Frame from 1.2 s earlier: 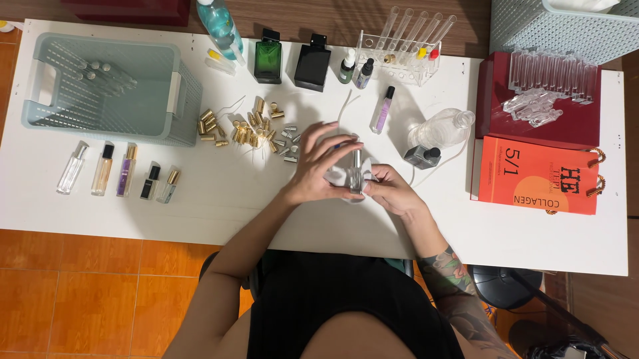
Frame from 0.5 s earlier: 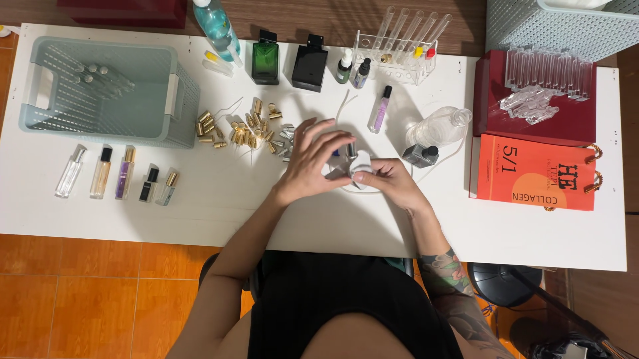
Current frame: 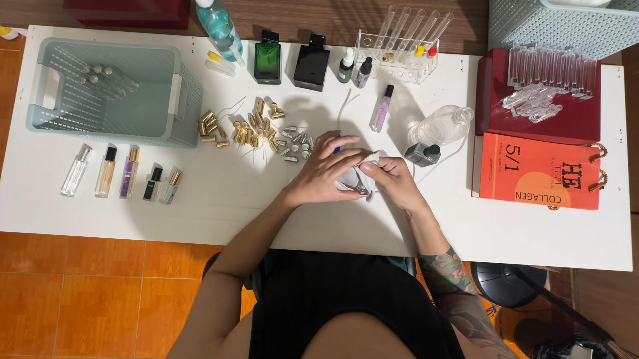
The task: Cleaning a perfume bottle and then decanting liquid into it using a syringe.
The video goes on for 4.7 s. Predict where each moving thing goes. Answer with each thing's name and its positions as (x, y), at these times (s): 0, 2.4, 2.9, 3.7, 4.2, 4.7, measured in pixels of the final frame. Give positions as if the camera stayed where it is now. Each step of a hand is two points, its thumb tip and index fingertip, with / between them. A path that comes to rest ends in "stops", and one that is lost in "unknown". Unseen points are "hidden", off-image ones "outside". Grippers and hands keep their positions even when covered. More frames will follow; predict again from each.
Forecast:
white cleaning cloth: (359, 172) (417, 180) (434, 165) (444, 170) stops
plastic syringe: hidden (340, 142) (340, 142) (340, 142) (360, 139) (389, 135)
clear tube with blue clamp: (337, 146) (337, 146) (337, 146) (337, 146) (321, 175) (308, 170)
right hand: (365, 166)/(358, 166) (433, 172)/(421, 165) (437, 169)/(433, 162) (426, 180)/(432, 164) (350, 175)/(329, 157) (363, 145)/(370, 128)

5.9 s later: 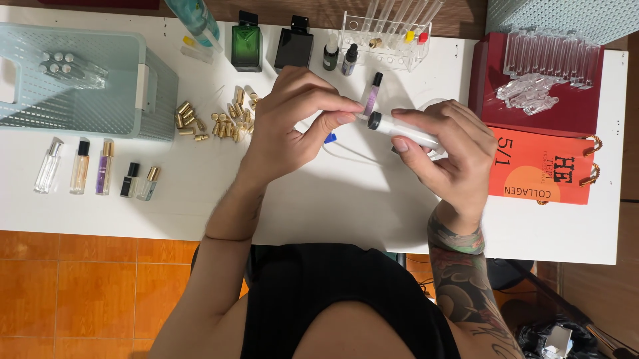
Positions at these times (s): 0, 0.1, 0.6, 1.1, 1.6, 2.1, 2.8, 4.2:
plastic syringe: (407, 133) (406, 133) (410, 125) (405, 134) (402, 138) (432, 141) (558, 174) (406, 151)
clear tube with blue clamp: (330, 138) (329, 136) (336, 125) (337, 130) (340, 128) (367, 122) (403, 130) (306, 82)
left hand: (354, 115)/(354, 107) (354, 115)/(354, 107) (347, 103)/(345, 102) (349, 108)/(349, 104) (335, 99)/(349, 107) (365, 119)/(370, 113) (400, 138)/(407, 132) (376, 139)/(403, 160)
right hand: (390, 136)/(405, 118) (389, 136)/(403, 118) (390, 129)/(403, 110) (387, 137)/(401, 117) (384, 142)/(401, 123) (413, 144)/(429, 125) (546, 187)/(557, 159) (396, 180)/(393, 165)

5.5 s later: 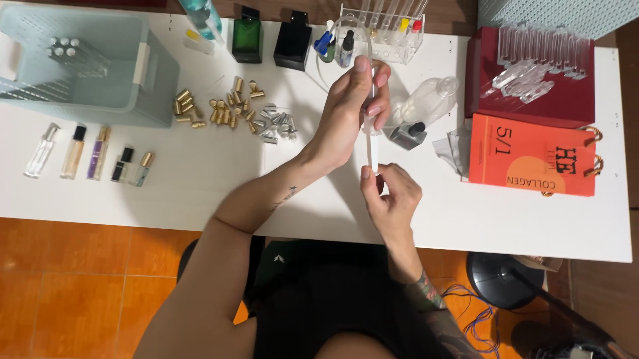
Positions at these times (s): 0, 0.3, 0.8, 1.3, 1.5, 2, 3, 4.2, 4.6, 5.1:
plastic syringe: (369, 122) (377, 123) (380, 119) (375, 113) (375, 112) (379, 96) (520, 64) (512, 70) (506, 70) (542, 81)
clear tube with blue clamp: (323, 43) (333, 44) (330, 38) (324, 32) (318, 28) (306, 37) (345, 149) (356, 150) (356, 157) (328, 149)
left hand: (361, 60)/(385, 89) (368, 60)/(390, 91) (370, 56)/(393, 85) (363, 45)/(388, 78) (362, 43)/(387, 77) (350, 32)/(386, 60) (409, 78)/(416, 56) (415, 86)/(417, 88) (415, 88)/(415, 104) (382, 70)/(383, 91)
right hand: (367, 166)/(372, 173) (373, 166)/(379, 174) (375, 165)/(383, 170) (370, 160)/(376, 167) (369, 158)/(374, 166) (379, 157)/(400, 150) (583, 68)/(535, 71) (614, 50)/(529, 81) (605, 40)/(526, 74) outside/(560, 83)

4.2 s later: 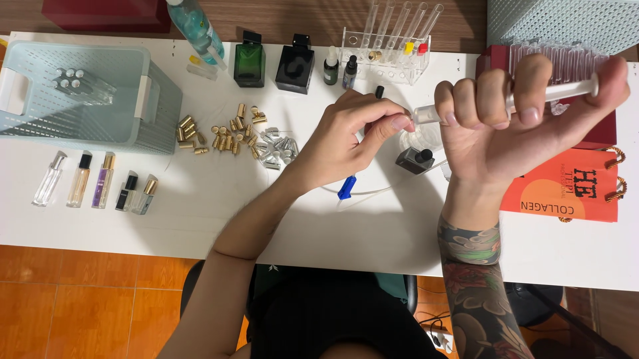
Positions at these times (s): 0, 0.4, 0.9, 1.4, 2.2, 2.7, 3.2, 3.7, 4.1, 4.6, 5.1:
plastic syringe: (509, 102) (503, 100) (541, 115) (352, 153) (385, 139) (393, 137) (396, 145) (481, 88) (509, 72) (464, 54) (460, 57)
clear tube with blue clamp: (346, 187) (346, 195) (317, 187) (312, 131) (341, 113) (347, 117) (354, 129) (313, 127) (297, 124) (299, 139) (299, 138)
left hand: (405, 124)/(407, 124) (404, 125)/(407, 139) (368, 110)/(372, 128) (234, 31)/(261, 40) (325, 90)/(332, 89) (344, 109)/(343, 103) (354, 125)/(356, 120) (306, 111)/(315, 110) (291, 112)/(300, 117) (296, 129)/(308, 124) (296, 129)/(310, 127)
right hand: (620, 81)/(526, 117) (610, 70)/(523, 108) outside/(559, 120) (337, 162)/(327, 132) (341, 142)/(342, 118) (346, 134)/(349, 131) (348, 139)/(356, 138) (445, 76)/(439, 77) (568, 71)/(501, 88) (511, 26)/(469, 83) (503, 28)/(467, 83)

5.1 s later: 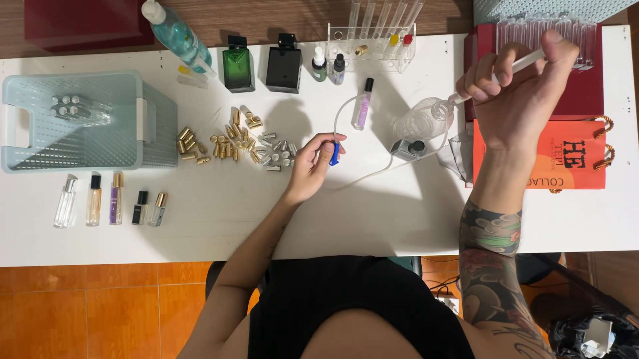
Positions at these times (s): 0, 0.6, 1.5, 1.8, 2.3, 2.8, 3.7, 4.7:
plastic syringe: (502, 72) (511, 64) (537, 66) (601, 96) (574, 97) (557, 97) (589, 111) (501, 152)
clear tube with blue clamp: (334, 153) (335, 149) (332, 147) (332, 149) (333, 145) (327, 137) (329, 144) (323, 156)
uncapped clear glass bottle: hidden hidden hidden hidden hidden (540, 93) (570, 97) (450, 129)
left hand: (332, 145)/(343, 140) (333, 139)/(343, 138) (329, 139)/(339, 140) (329, 139)/(337, 143) (326, 132)/(335, 137) (328, 141)/(334, 130) (338, 147)/(338, 133) (382, 174)/(377, 114)
right hand: (551, 47)/(509, 95) (580, 42)/(522, 92) (598, 45)/(531, 87) (610, 55)/(583, 72) (564, 90)/(580, 92) (537, 99)/(548, 95) (582, 97)/(592, 86) (450, 138)/(475, 114)

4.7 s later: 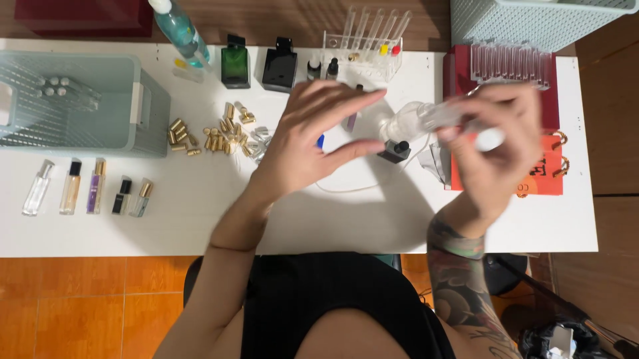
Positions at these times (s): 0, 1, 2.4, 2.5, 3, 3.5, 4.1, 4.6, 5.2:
plastic syringe: (485, 136) (468, 74) (453, 72) (454, 73) (435, 78) (441, 86) (423, 101) (440, 100) (540, 109)
uncapped clear glass bottle: (442, 115) (356, 112) (367, 121) (369, 123) (368, 124) (374, 133) (373, 134) (366, 136) (332, 158)
left hand: (382, 151)/(383, 92) (360, 131)/(353, 102) (369, 140)/(362, 113) (370, 142)/(363, 115) (369, 142)/(363, 115) (375, 151)/(372, 124) (375, 151)/(371, 124) (368, 152)/(366, 128) (339, 164)/(337, 153)
right hand: (442, 122)/(464, 102) (460, 78)/(538, 42) (438, 78)/(512, 45) (445, 81)/(519, 45) (442, 85)/(494, 41) (433, 97)/(489, 49) (435, 96)/(468, 75) (456, 103)/(485, 60) (593, 115)/(574, 87)

